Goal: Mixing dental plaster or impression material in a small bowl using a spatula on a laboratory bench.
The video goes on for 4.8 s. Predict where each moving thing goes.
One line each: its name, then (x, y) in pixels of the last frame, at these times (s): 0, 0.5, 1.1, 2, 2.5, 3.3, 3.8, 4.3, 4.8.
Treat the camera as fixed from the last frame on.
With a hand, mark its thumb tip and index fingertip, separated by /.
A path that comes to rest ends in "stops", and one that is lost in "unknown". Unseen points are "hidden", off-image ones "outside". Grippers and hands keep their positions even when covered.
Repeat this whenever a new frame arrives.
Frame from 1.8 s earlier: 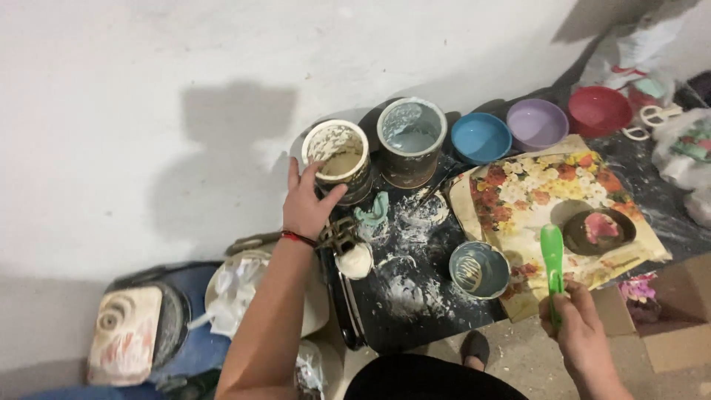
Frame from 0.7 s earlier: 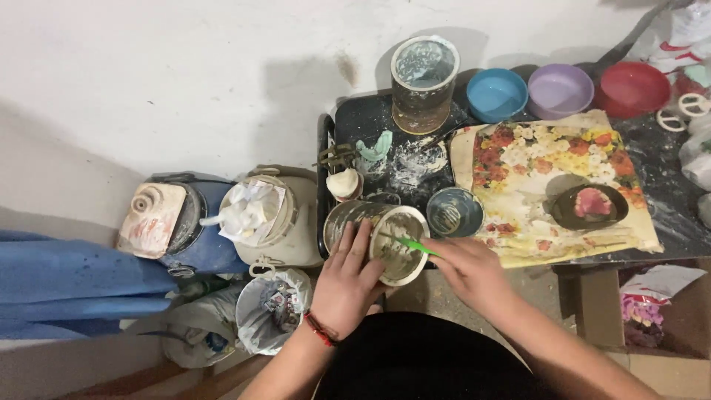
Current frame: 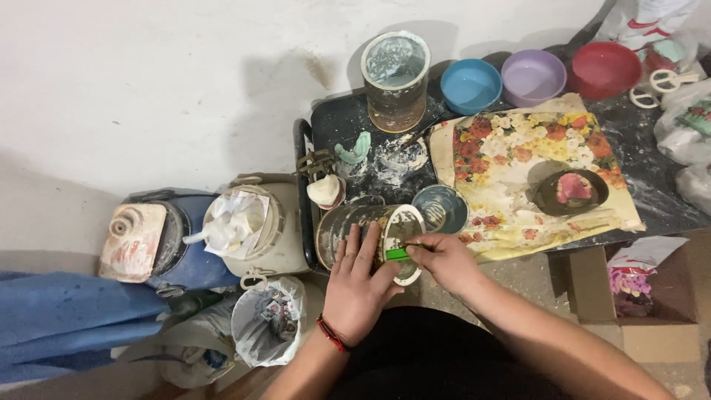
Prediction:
green plastic spoon: (394, 254) (426, 228) (465, 214) (402, 256) (465, 214) (425, 244) (401, 261) (463, 217) (400, 243)
left hand: (409, 285)/(391, 269) (405, 273)/(392, 246) (390, 268)/(373, 248) (416, 287)/(398, 270) (399, 269)/(383, 247) (416, 293)/(399, 278) (418, 290)/(399, 275) (393, 267)/(376, 248) (402, 279)/(383, 263)
right hand: (408, 249)/(402, 252) (462, 231)/(452, 230) (495, 242)/(487, 229) (420, 253)/(414, 254) (502, 227)/(499, 215) (413, 249)/(404, 245) (420, 259)/(414, 261) (498, 232)/(495, 219) (445, 254)/(424, 245)

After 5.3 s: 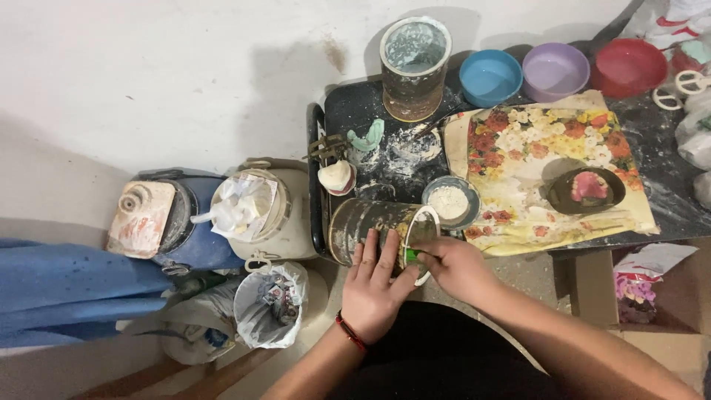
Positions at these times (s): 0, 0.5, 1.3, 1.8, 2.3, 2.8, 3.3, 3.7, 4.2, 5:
brown canister with cream rim and white powder: (384, 236) (382, 231) (379, 233) (383, 239) (381, 231) (376, 224) (383, 237) (386, 236) (376, 222) (378, 240)
green plastic spoon: (410, 256) (432, 236) (409, 237) (412, 260) (431, 235) (472, 207) (440, 237) (417, 258) (466, 216) (401, 237)
left hand: (417, 274)/(413, 266) (424, 275)/(408, 251) (411, 274)/(394, 255) (413, 274)/(415, 270) (424, 275)/(411, 249) (404, 262)/(386, 244) (419, 271)/(415, 270) (418, 268)/(417, 268) (410, 262)/(390, 243) (407, 282)/(395, 263)
right hand: (421, 257)/(411, 248) (465, 242)/(452, 238) (443, 249)/(429, 242) (420, 261)/(410, 252) (466, 242)/(455, 236) (514, 238)/(503, 227) (423, 245)/(420, 244) (426, 258)/(420, 260) (506, 228)/(494, 218) (433, 253)/(416, 243)

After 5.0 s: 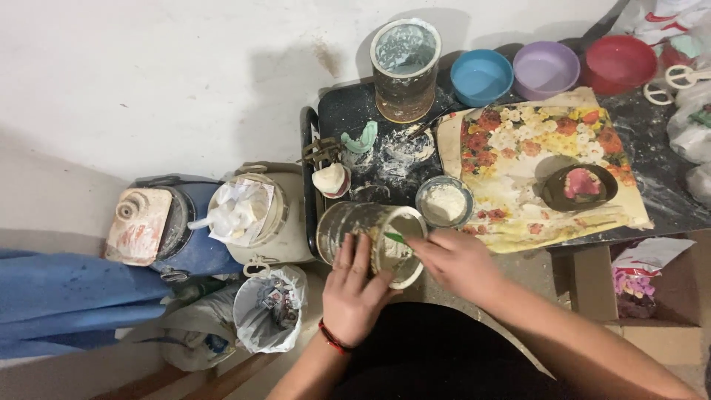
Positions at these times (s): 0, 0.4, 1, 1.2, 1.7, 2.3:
brown canister with cream rim and white powder: (373, 241) (380, 242) (374, 234) (370, 226) (370, 224) (361, 224)
green plastic spoon: (397, 238) (409, 267) (435, 231) (474, 207) (469, 205) (467, 204)
left hand: (404, 283)/(391, 264) (413, 280)/(410, 281) (417, 276)/(397, 254) (402, 265)/(380, 247) (397, 262)/(375, 243) (377, 266)/(356, 248)
right hand: (429, 252)/(411, 243) (411, 268)/(405, 271) (476, 245)/(463, 239) (514, 222)/(507, 213) (496, 219)/(484, 203) (484, 201)/(476, 194)

